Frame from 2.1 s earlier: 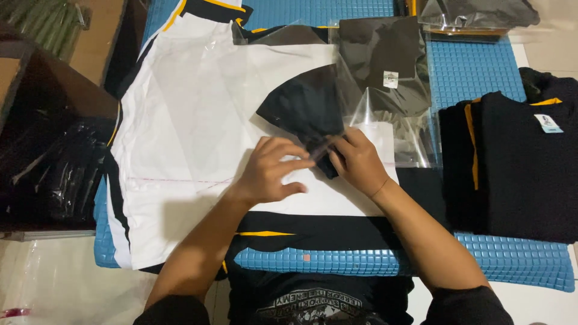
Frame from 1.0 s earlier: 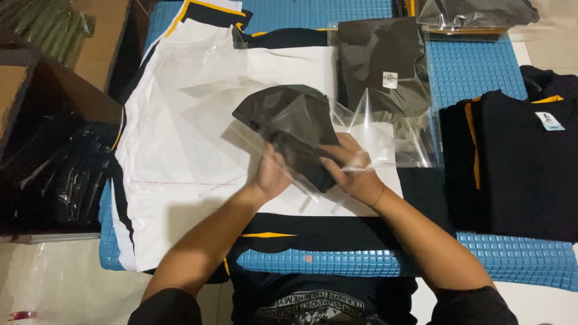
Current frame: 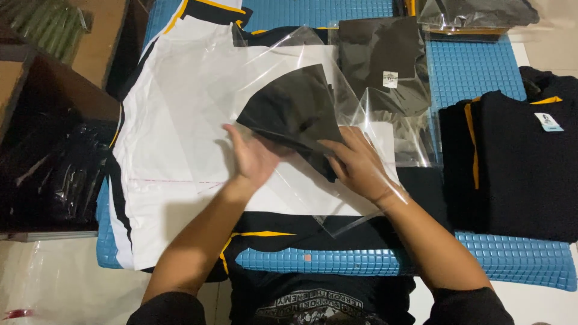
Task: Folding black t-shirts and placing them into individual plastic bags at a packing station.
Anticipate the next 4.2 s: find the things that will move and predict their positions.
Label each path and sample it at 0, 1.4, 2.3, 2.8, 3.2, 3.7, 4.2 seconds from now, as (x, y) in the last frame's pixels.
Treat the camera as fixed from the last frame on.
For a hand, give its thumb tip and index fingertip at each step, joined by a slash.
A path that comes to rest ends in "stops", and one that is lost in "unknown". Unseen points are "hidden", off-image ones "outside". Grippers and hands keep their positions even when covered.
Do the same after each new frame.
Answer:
folded black t-shirt: (294, 116) (313, 138) (292, 143) (293, 141) (274, 135) (278, 128) (278, 128)
clear plastic bag: (303, 131) (316, 144) (295, 149) (295, 145) (272, 137) (273, 139) (279, 129)
left hand: (220, 124)/(275, 109) (264, 125)/(249, 102) (253, 131)/(240, 111) (256, 130)/(243, 110) (244, 119)/(228, 102) (304, 234)/(299, 198) (301, 188)/(294, 156)
right hand: (329, 152)/(320, 143) (303, 185)/(308, 141) (277, 191)/(281, 153) (287, 199)/(286, 159) (307, 264)/(309, 257) (316, 197)/(307, 181) (315, 196)/(305, 188)

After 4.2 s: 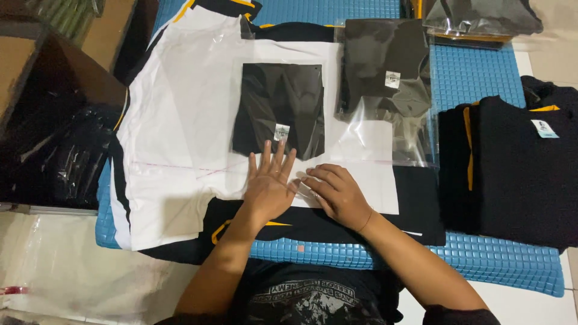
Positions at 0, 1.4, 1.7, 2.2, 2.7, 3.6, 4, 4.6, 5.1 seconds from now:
folded black t-shirt: (280, 109) (280, 109) (280, 117) (277, 138) (279, 137) (390, 57) (386, 56) (375, 65) (372, 60)
clear plastic bag: (280, 122) (280, 122) (279, 133) (277, 158) (279, 152) (381, 85) (377, 84) (367, 90) (364, 87)
left hand: (299, 181)/(293, 150) (235, 190)/(239, 168) (221, 201)/(233, 191) (236, 182)/(224, 180) (243, 138)/(227, 128) (353, 53)/(342, 37) (350, 62)/(337, 44) (345, 68)/(339, 48) (345, 70)/(341, 52)
right hand: (311, 189)/(302, 180) (313, 192)/(305, 178) (319, 209)/(303, 196) (330, 201)/(331, 181) (315, 145)/(330, 144) (435, 54)/(446, 48) (411, 49)/(440, 19) (357, 40)/(379, 14) (412, 19)/(420, 8)

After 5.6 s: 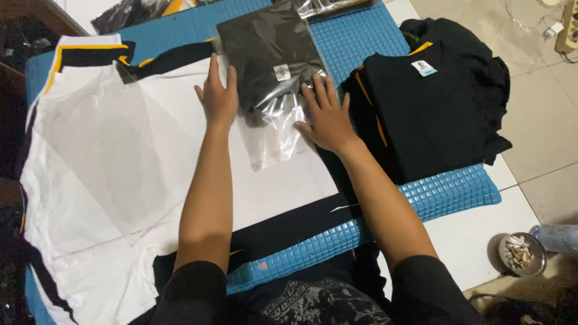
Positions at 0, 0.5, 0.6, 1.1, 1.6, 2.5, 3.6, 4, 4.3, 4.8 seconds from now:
folded black t-shirt: (423, 113) (423, 113) (423, 113) (424, 111) (424, 111) (404, 131) (224, 176) (220, 175) (205, 176) (209, 177)
left hand: (231, 66)/(215, 56) (292, 103)/(287, 73) (293, 103)/(287, 72) (353, 141)/(355, 122) (375, 166)/(383, 159) (367, 131)/(358, 109) (171, 199)/(158, 181) (158, 194)/(154, 177) (132, 151)/(118, 139) (150, 190)/(127, 163)
right hand: (297, 125)/(303, 87) (317, 99)/(318, 82) (334, 91)/(334, 76) (458, 170)/(448, 149) (450, 153)/(451, 139) (456, 127)/(468, 127) (248, 186)/(269, 184) (260, 154)/(272, 145) (249, 193)/(266, 191) (251, 167)/(264, 164)

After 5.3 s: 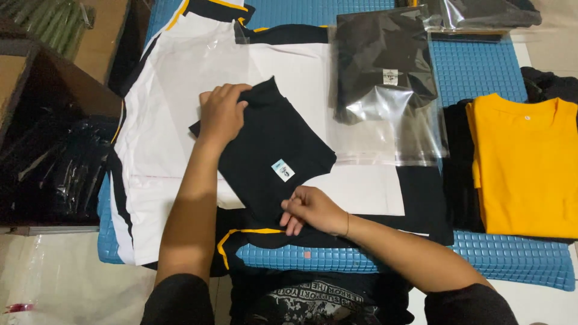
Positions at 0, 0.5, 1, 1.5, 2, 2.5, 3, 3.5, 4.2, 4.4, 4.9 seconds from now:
folded black t-shirt: (264, 149) (263, 147) (267, 143) (268, 145) (269, 146) (271, 145) (269, 144) (271, 146) (268, 145) (270, 145) (276, 149)
left hand: (244, 101)/(248, 87) (205, 131)/(199, 128) (219, 95)/(214, 85) (227, 130)/(217, 124) (223, 123)/(219, 120) (221, 121)/(218, 120) (217, 112)/(207, 100) (267, 120)/(258, 98) (234, 159)/(216, 155) (237, 157)/(224, 156) (260, 170)/(247, 160)
right hand: (281, 203)/(284, 211) (320, 153)/(325, 137) (308, 180)/(317, 177) (308, 169)/(313, 148) (308, 125)/(315, 116) (312, 115)/(315, 112) (309, 116)/(312, 83) (293, 128)/(295, 103) (301, 155)/(320, 139) (301, 155)/(323, 148) (315, 149)/(313, 120)

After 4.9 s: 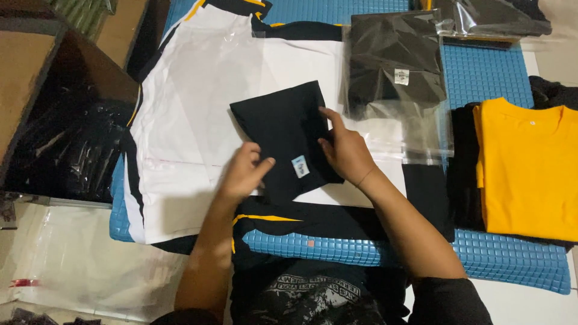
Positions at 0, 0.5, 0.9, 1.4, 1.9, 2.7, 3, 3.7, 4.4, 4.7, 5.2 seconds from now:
folded black t-shirt: (286, 140) (282, 126) (293, 118) (343, 82) (350, 84) (375, 80) (349, 102) (301, 136) (312, 102) (306, 101) (312, 83)
clear plastic bag: (215, 90) (215, 90) (212, 92) (222, 85) (218, 79) (249, 56) (245, 56) (257, 54) (274, 47) (282, 46) (296, 73)
left hand: (270, 159)/(257, 149) (241, 160)/(254, 153) (243, 161)/(237, 144) (220, 145)/(225, 142) (232, 134)/(233, 133) (258, 105)/(239, 79) (257, 107)/(238, 83) (255, 93)/(260, 98) (267, 100)/(270, 80) (294, 115)/(296, 96) (230, 114)/(259, 118)
right hand: (324, 142)/(325, 113) (290, 179)/(295, 157) (318, 159)/(314, 140) (357, 135)/(356, 120) (366, 130)/(362, 119) (385, 129)/(380, 117) (383, 157)/(378, 145) (345, 164)/(333, 153) (338, 142)/(332, 129) (331, 146)/(326, 132) (339, 134)/(340, 131)

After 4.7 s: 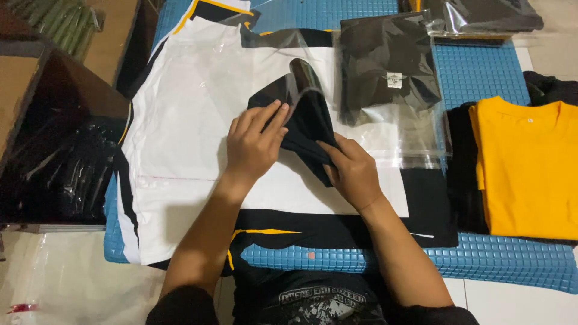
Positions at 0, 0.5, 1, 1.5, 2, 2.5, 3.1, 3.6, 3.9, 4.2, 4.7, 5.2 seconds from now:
folded black t-shirt: (298, 113) (303, 94) (270, 111) (287, 107) (277, 99) (279, 107) (286, 106) (293, 120) (290, 127) (298, 147) (296, 162) (298, 155)
clear plastic bag: (271, 59) (287, 85) (243, 93) (265, 98) (274, 110) (287, 134) (300, 140) (317, 149) (305, 149) (305, 158) (306, 167) (305, 167)
left hand: (286, 128)/(288, 108) (220, 132)/(251, 133) (242, 114)/(261, 108) (271, 125)/(293, 120) (267, 122)/(282, 114) (240, 118)/(265, 106) (210, 111)/(248, 95) (225, 99)/(242, 95) (216, 96)/(210, 89) (213, 96)/(211, 86) (264, 119)/(260, 105) (264, 120)/(262, 104)
right hand: (326, 157)/(320, 144) (334, 145)/(334, 141) (305, 165)/(300, 150) (312, 152)/(310, 141) (313, 157)/(308, 147) (321, 159)/(311, 142) (318, 154)/(313, 139) (321, 159)/(317, 141) (310, 172)/(307, 160) (295, 199)/(293, 197) (288, 198)/(289, 158) (269, 142)/(283, 116)

